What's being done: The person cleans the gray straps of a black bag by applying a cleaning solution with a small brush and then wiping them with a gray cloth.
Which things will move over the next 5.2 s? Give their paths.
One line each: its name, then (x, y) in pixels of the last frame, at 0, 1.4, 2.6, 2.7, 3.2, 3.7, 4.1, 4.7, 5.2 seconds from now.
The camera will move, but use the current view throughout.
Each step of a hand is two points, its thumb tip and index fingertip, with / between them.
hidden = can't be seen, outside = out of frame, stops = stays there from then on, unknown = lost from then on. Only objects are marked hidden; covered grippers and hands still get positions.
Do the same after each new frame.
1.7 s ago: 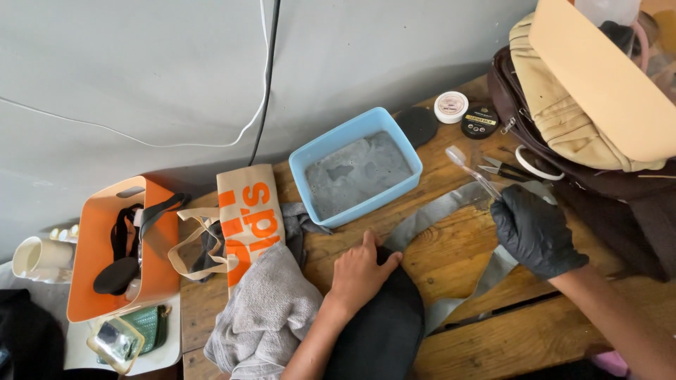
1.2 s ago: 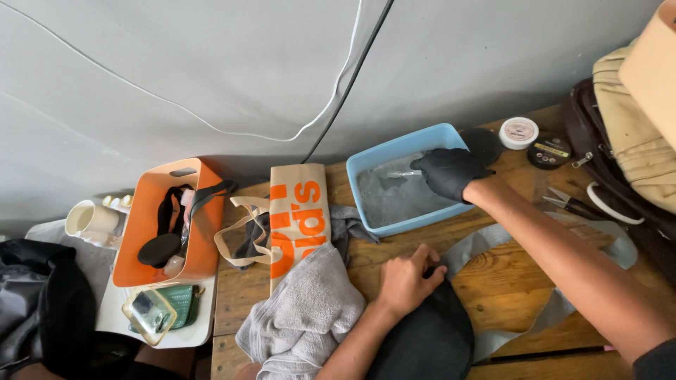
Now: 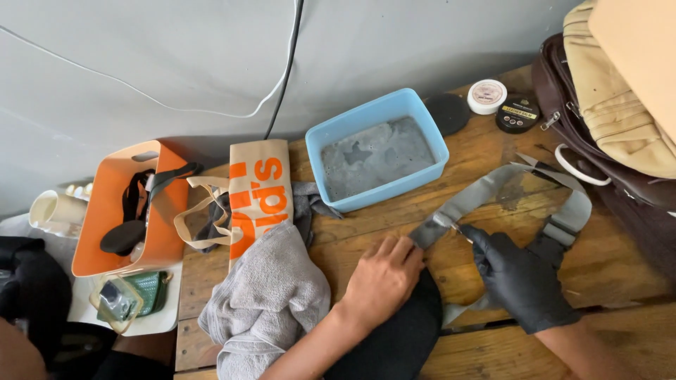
small clear toothbrush: (456, 227) (438, 234) (437, 251) (455, 223) (454, 236) (443, 244) (439, 238) (434, 242) (398, 177)
black bag with gray strap: (399, 325) (400, 297) (402, 299) (401, 301) (402, 299) (399, 298) stops
left hand: (423, 262)/(413, 262) (427, 298)/(418, 250) stops
right hand: (484, 249)/(462, 225) (468, 268)/(445, 229) (462, 285)/(444, 245) (477, 250)/(464, 225) (476, 271)/(463, 236) (468, 277)/(452, 242) (464, 271)/(448, 237) (461, 272)/(445, 237) (426, 200)/(407, 172)

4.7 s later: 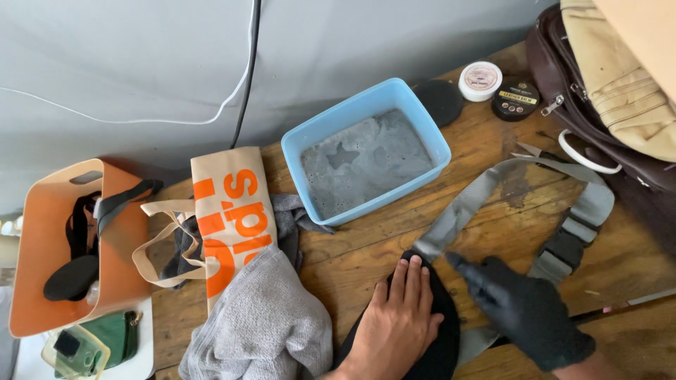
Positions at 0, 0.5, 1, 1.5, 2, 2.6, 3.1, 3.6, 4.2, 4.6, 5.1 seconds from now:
small clear toothbrush: (444, 254) (407, 194) (341, 155) (464, 237) (451, 256) (458, 248) (496, 217) (473, 239) (488, 212) (493, 220) (452, 251)
left hand: (438, 318)/(425, 271) (438, 318)/(425, 270) (435, 317)/(422, 269) (446, 313)/(434, 264) (443, 322)/(435, 269) (440, 326)/(433, 272) (439, 324)/(433, 272) (444, 326)/(429, 271) (455, 326)/(428, 272) (454, 319)/(427, 281) (449, 329)/(432, 270)
right hand: (477, 285)/(456, 248) (444, 220)/(418, 188) (362, 152)/(345, 148) (494, 262)/(479, 235) (479, 282)/(459, 254) (483, 275)/(465, 246) (519, 246)/(505, 215) (497, 255)/(484, 237) (506, 238)/(498, 218) (511, 246)/(500, 222) (472, 267)/(457, 250)

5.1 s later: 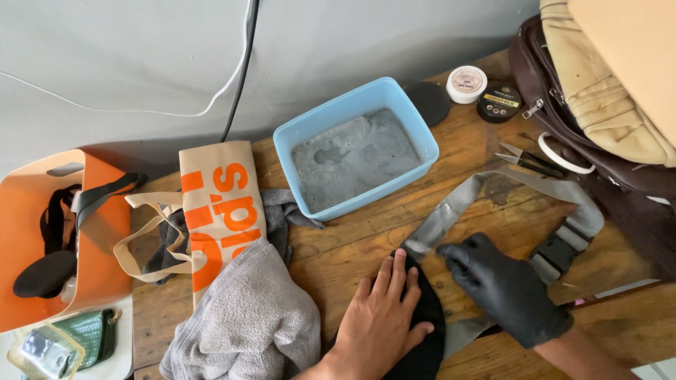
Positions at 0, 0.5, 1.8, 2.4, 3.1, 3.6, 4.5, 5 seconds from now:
small clear toothbrush: (433, 251) (442, 232) (436, 246) (436, 206) (444, 227) (450, 208) (349, 151) (443, 248)
black bag with gray strap: (399, 322) (397, 319) (397, 319) (406, 325) (409, 327) (407, 330) (400, 333) (409, 334)
left hand: (430, 327)/(414, 269) (426, 326)/(411, 267) (424, 330)/(408, 270) (434, 332)/(404, 282) (439, 331)/(407, 265) (437, 331)/(405, 279) (429, 337)/(398, 285) (439, 334)/(408, 284)
right hand: (452, 267)/(438, 250) (464, 248)/(449, 231) (453, 262)/(441, 244) (460, 217)/(442, 201) (461, 245)/(442, 223) (468, 223)/(455, 202) (361, 149)/(357, 151) (464, 260)/(435, 243)

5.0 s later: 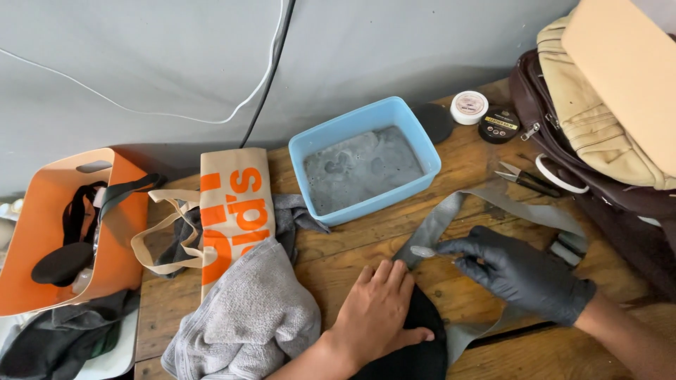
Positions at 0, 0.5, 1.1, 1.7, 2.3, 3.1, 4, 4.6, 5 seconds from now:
small clear toothbrush: (438, 252) (439, 237) (452, 204) (436, 227) (455, 207) (458, 219) (438, 243) (455, 209) (456, 211)
left hand: (433, 337)/(404, 287) (431, 326)/(397, 303) (421, 337)/(398, 278) stops
right hand: (458, 264)/(431, 248) (454, 241)/(435, 230) (469, 224)/(443, 197) (456, 247)/(430, 220) (479, 228)/(455, 204) (481, 236)/(457, 216) (462, 259)/(435, 239) (476, 226)/(455, 208) (474, 227)/(455, 206)

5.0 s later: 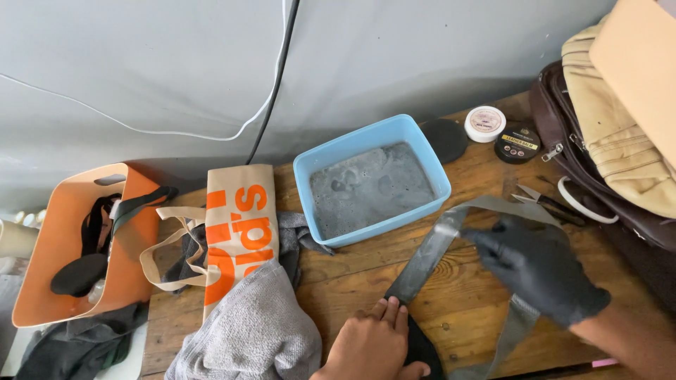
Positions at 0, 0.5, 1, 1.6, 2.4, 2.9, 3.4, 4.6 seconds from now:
small clear toothbrush: (462, 234) (441, 268) (447, 249) (429, 272) (442, 270) (464, 243) (489, 221) (356, 183)
black bag with gray strap: (401, 353) (400, 355) (399, 355) (397, 348) (401, 335) (408, 339) (408, 337) (400, 346)
left hand: (424, 370)/(400, 304) (421, 371)/(400, 305) (421, 371)/(398, 305) (425, 366)/(398, 305) (400, 336)/(402, 310) (396, 332)/(407, 312) (400, 342)/(408, 316) (415, 366)/(393, 319)
right hand: (481, 252)/(460, 230) (464, 284)/(438, 262) (471, 268)/(442, 243) (452, 284)/(426, 266) (465, 284)/(439, 262) (484, 260)/(463, 243) (512, 245)/(487, 218) (360, 186)/(350, 179)

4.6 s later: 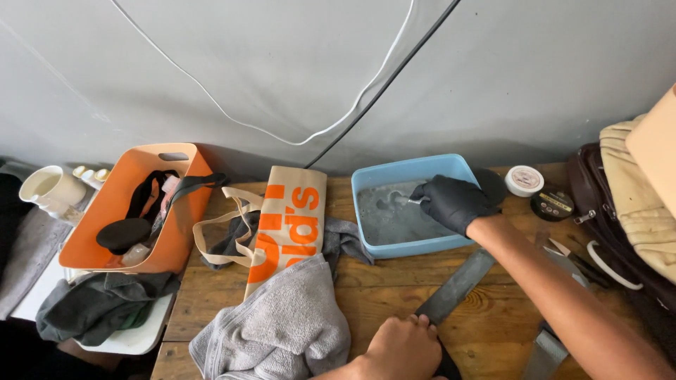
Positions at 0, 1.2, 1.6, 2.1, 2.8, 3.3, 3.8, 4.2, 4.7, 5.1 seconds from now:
small clear toothbrush: (418, 201) (495, 269) (504, 272) (495, 288) (494, 295) (525, 257) (503, 269) (514, 259) (500, 270) (508, 260)
black bag with gray strap: (431, 361) outside stops
left hand: outside/(426, 335) outside/(438, 321) stops
right hand: (424, 203)/(411, 198) (515, 293)/(497, 264) (523, 298)/(505, 269) (514, 302)/(510, 295) (511, 305)/(504, 301) (545, 280)/(541, 270) (521, 289)/(518, 283) (529, 276)/(525, 272) (516, 289)/(510, 279) (525, 271)/(519, 266)

